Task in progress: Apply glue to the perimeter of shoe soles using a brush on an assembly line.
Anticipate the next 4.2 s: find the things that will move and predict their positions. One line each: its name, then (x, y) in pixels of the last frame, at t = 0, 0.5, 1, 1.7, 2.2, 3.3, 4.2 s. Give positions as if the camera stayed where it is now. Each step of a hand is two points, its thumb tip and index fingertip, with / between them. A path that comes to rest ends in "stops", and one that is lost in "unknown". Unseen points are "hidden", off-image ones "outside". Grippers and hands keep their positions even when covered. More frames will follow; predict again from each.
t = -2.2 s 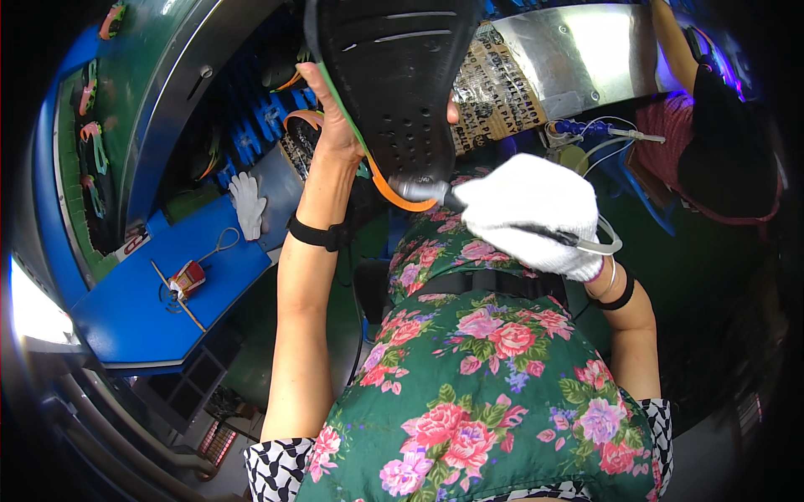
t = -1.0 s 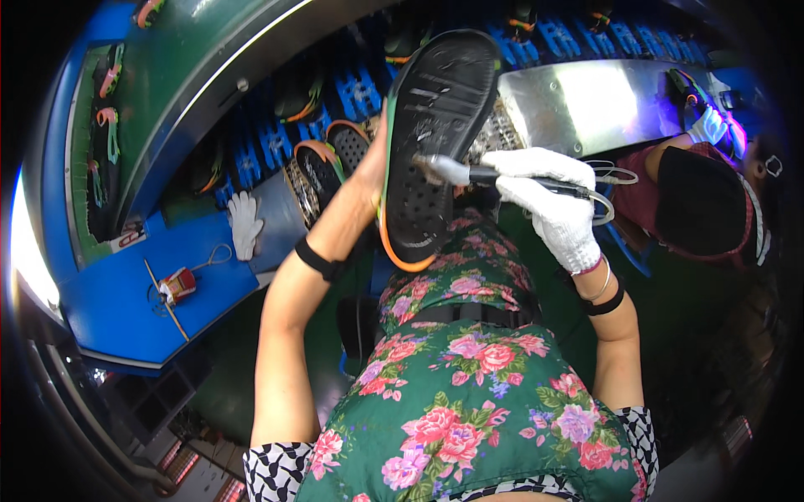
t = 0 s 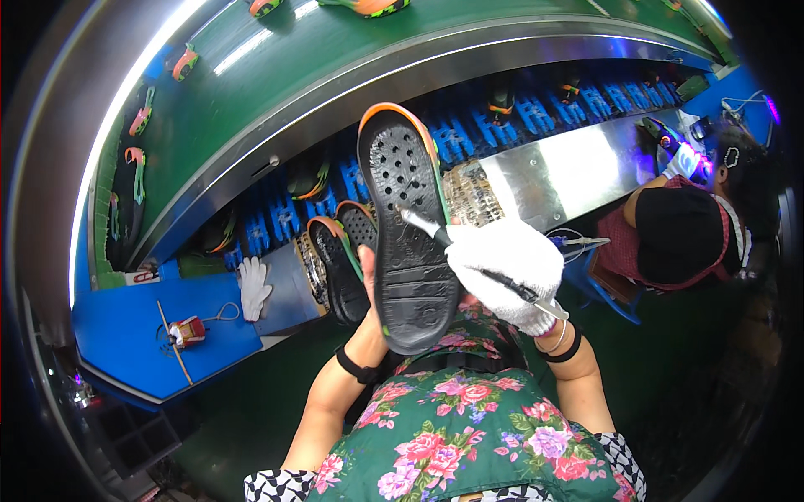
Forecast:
glue brush with feed tube: (440, 233) (394, 209) (399, 222) (396, 239) (383, 287) (396, 327) (407, 323)
black sole with orange-green trim: (407, 232) (409, 221) (388, 226) (354, 209) (353, 207) (373, 218) (414, 232)
left hand: (350, 247)/(437, 218) (382, 254)/(430, 233) (361, 239)/(418, 217) (319, 221)/(395, 178) (310, 219)/(377, 172) (303, 226)/(410, 195) (362, 208)/(390, 211)
right hand: (460, 265)/(455, 250) (423, 276)/(407, 242) (430, 266)/(418, 240) (418, 276)/(411, 264) (409, 309)/(393, 303) (422, 337)/(418, 327) (439, 344)/(420, 336)

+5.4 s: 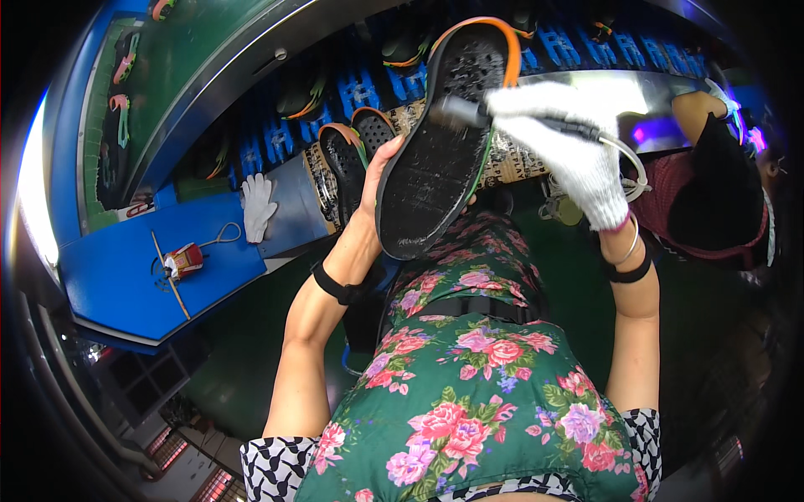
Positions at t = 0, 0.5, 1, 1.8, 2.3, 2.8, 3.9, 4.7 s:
glue brush with feed tube: (484, 115) (511, 164) (484, 153) (538, 167) (509, 147) (478, 80) (394, 140) (433, 138)
black sole with orange-green trim: (442, 144) (349, 133) (194, 38) (180, 33) stops
black sole with orange-green trim: hidden hidden outside outside (378, 108) (448, 146) (417, 127) (402, 142)
left hand: (389, 133)/(450, 135) (268, 192)/(391, 137) (163, 99)/(214, 49) outside/(266, 1) (380, 141)/(397, 133) (368, 134)/(456, 105) (374, 154)/(452, 129) (342, 159)/(412, 130)
right hand: (507, 125)/(500, 109) (538, 193)/(548, 178) (506, 168)/(507, 148) (558, 179)/(557, 162) (538, 178)/(542, 152) (502, 157)/(504, 119) (437, 202)/(410, 166) (463, 199)/(452, 174)

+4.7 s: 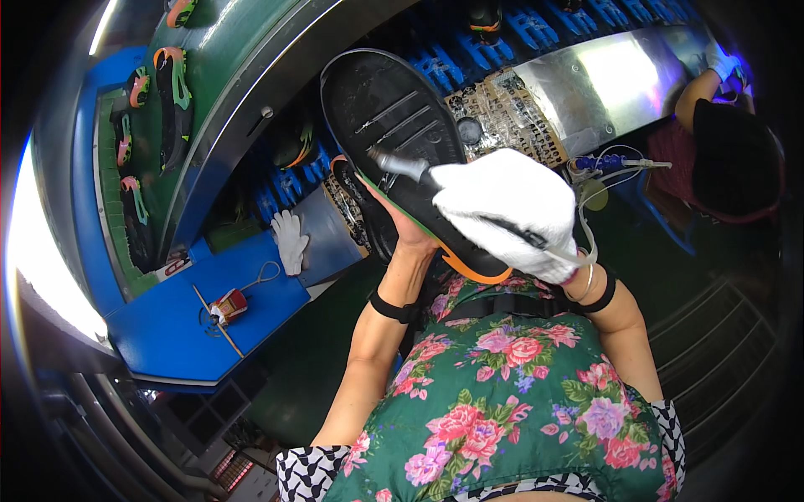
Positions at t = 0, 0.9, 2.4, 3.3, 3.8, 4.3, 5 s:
glue brush with feed tube: (425, 173) (431, 222) (467, 217) (469, 218) (463, 220) (455, 233) (488, 226)
black sole with orange-green trim: (408, 163) (382, 144) (365, 131) (350, 119) (361, 119) (360, 123) (359, 128)
left hand: (356, 192)/(414, 151) (319, 179)/(425, 126) (317, 162)/(415, 121) (305, 164)/(409, 107) (303, 165)/(414, 104) (305, 166)/(421, 111) (319, 157)/(424, 114)
right hand: (464, 223)/(447, 205) (468, 252)/(453, 246) (494, 240)/(489, 228) (496, 252)/(486, 238) (482, 264)/(469, 253) (487, 274)/(469, 264) (512, 265)/(499, 255)

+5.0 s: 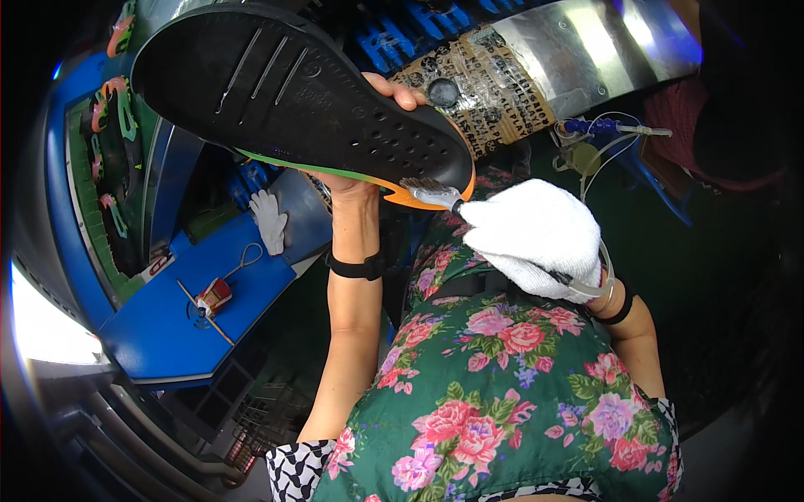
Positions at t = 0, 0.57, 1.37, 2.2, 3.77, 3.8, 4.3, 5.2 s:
glue brush with feed tube: (457, 205) (460, 196) (459, 193) (448, 210) (467, 141) (458, 141) (389, 83) (398, 122)
black sole with orange-green trim: (308, 107) (307, 105) (333, 101) (448, 94) (415, 134) (413, 135) (423, 127) (380, 112)
left hand: (266, 146)/(377, 83) (262, 150)/(380, 83) (277, 130)/(390, 86) (348, 67)/(448, 66) (352, 175)/(412, 133) (351, 168)/(416, 124) (385, 155)/(454, 123) (339, 134)/(418, 97)
right hand: (487, 245)/(469, 238) (483, 233)/(476, 218) (487, 228)/(477, 218) (482, 247)/(458, 239) (499, 175)/(496, 152) (498, 175)/(496, 152) (445, 171)/(397, 136) (443, 180)/(422, 167)

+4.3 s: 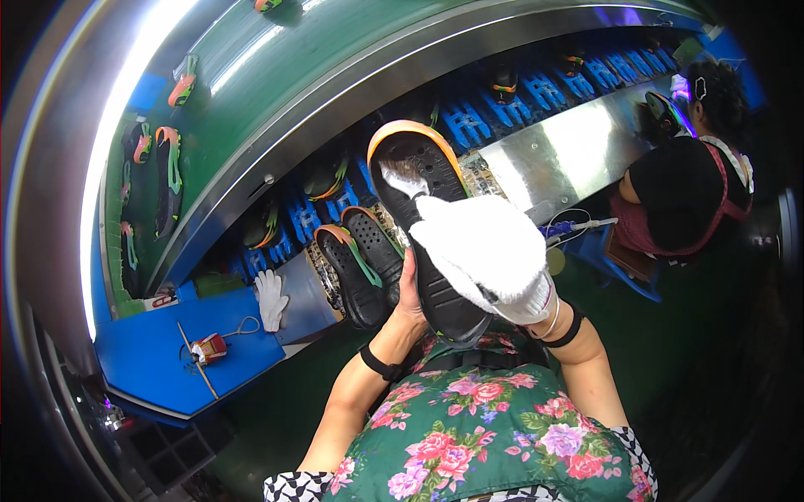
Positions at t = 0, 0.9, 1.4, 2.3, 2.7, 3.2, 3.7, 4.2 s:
glue brush with feed tube: (421, 196) (419, 222) (410, 282) (433, 296) (435, 316) (432, 322) (443, 304) (430, 305)
black sole with orange-green trim: (427, 232) (396, 217) (391, 208) (397, 215) (405, 212) (426, 218) (451, 222) (443, 214)
left hand: (398, 249)/(450, 231) (363, 229)/(425, 208) (352, 219)/(422, 179) (335, 225)/(412, 176) (340, 225)/(429, 188) (365, 199)/(446, 194) (401, 206)/(437, 211) (392, 203)/(430, 204)
right hand: (447, 256)/(424, 228) (443, 265)/(432, 252) (437, 303)/(426, 293) (459, 315)/(454, 309) (461, 333)/(457, 324) (460, 336)/(449, 328) (473, 330)/(454, 323) (459, 318)/(448, 312)

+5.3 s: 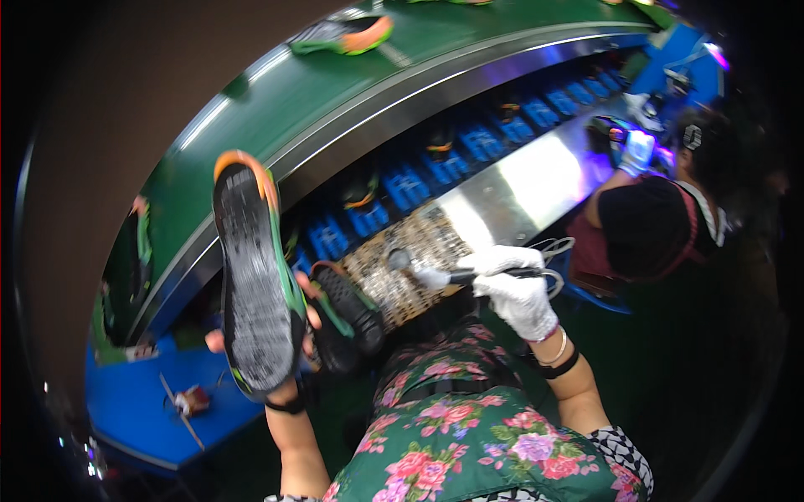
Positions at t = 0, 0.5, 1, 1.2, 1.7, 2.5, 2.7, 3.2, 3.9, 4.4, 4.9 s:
glue brush with feed tube: (452, 276) (432, 292) (463, 275) (475, 272) (497, 262) (460, 260) (452, 244) (425, 256) (410, 280) (427, 261) (427, 295)
black sole with orange-green trim: (255, 276) (193, 219) (181, 186) stops
black sole with orange-green trim: (340, 35) (340, 35) (340, 35) (382, 30) (392, 83) (452, 264) (455, 263) (442, 255) (423, 249) (420, 253) (411, 253)
left hand: (204, 344)/(277, 264) (177, 257)/(208, 218) (265, 143)/(266, 129) (364, 58)/(330, 50) (283, 164)/(285, 165) (362, 285)/(404, 252) (358, 285)/(402, 242) (371, 297)/(428, 257) (369, 288)/(421, 253) (361, 283)/(418, 250) (360, 274)/(415, 255)
right hand: (472, 289)/(471, 276) (451, 292)/(446, 280) (482, 277)/(478, 266) (492, 274)/(489, 263) (515, 265)/(513, 256) (482, 271)/(484, 257) (476, 267)/(476, 252) (464, 279)/(452, 250) (444, 306)/(430, 289) (453, 304)/(438, 289) (459, 321)/(444, 309)

